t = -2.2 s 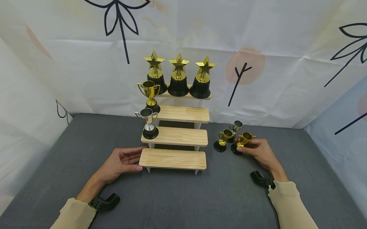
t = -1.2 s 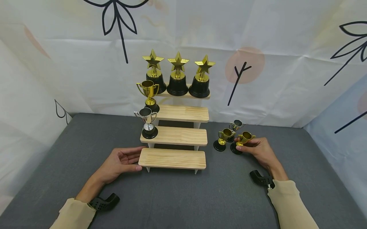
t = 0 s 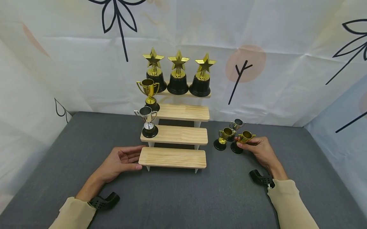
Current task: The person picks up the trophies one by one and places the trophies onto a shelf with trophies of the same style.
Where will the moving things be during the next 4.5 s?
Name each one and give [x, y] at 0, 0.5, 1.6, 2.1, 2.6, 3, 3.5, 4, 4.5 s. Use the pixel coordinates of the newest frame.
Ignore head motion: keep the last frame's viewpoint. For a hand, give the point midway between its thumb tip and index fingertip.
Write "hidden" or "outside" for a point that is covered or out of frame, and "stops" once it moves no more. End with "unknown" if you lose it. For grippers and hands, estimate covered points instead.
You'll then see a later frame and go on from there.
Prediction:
small gold cup trophy with black base: [242, 142] [242, 142] [242, 142] [243, 140] [248, 137] [249, 136] [252, 133] [254, 131] [258, 128]
right hand: [238, 142] [238, 142] [238, 142] [239, 140] [242, 137] [243, 136] [246, 134] [248, 130] [251, 127]

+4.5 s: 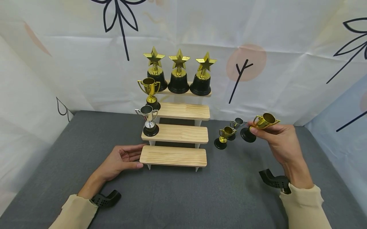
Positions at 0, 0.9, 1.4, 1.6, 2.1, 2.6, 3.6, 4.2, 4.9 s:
small gold cup trophy with black base: [258, 127] [256, 126] [255, 127] [255, 127] [254, 126] [252, 125] [245, 116] [239, 111] [238, 103]
right hand: [251, 126] [250, 126] [249, 126] [249, 127] [248, 126] [245, 125] [238, 117] [233, 111] [232, 104]

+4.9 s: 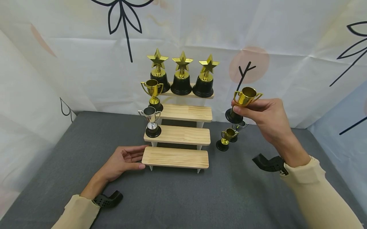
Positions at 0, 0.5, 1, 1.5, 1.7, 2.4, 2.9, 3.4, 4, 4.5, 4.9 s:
small gold cup trophy with black base: [241, 105] [239, 99] [235, 96] [229, 92] [225, 92] [213, 89] [202, 87] [193, 90] [185, 97] [182, 99] [181, 100]
right hand: [235, 106] [233, 100] [229, 97] [222, 94] [218, 93] [206, 91] [196, 89] [186, 93] [178, 99] [176, 101] [175, 102]

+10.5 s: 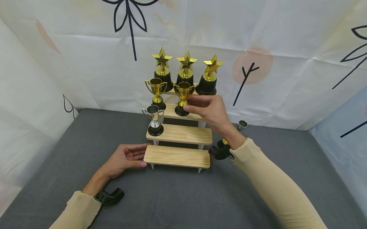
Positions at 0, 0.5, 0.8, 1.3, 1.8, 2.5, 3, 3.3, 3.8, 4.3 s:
right hand: [185, 102] [192, 104] [198, 106] [209, 111] [218, 122] [226, 130] [232, 128] [239, 125] [240, 125] [236, 129]

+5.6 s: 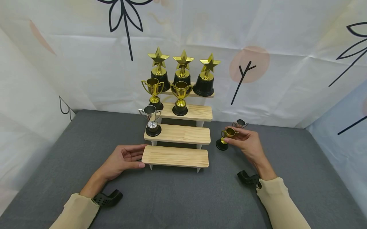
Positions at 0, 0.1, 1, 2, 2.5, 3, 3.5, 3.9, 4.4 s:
small gold cup trophy with black base: [226, 139] [226, 139] [226, 139] [226, 139] [225, 138] [226, 137] [228, 134] [229, 132] [231, 131]
right hand: [225, 135] [224, 135] [221, 139] [220, 140] [220, 140] [221, 138] [223, 135] stops

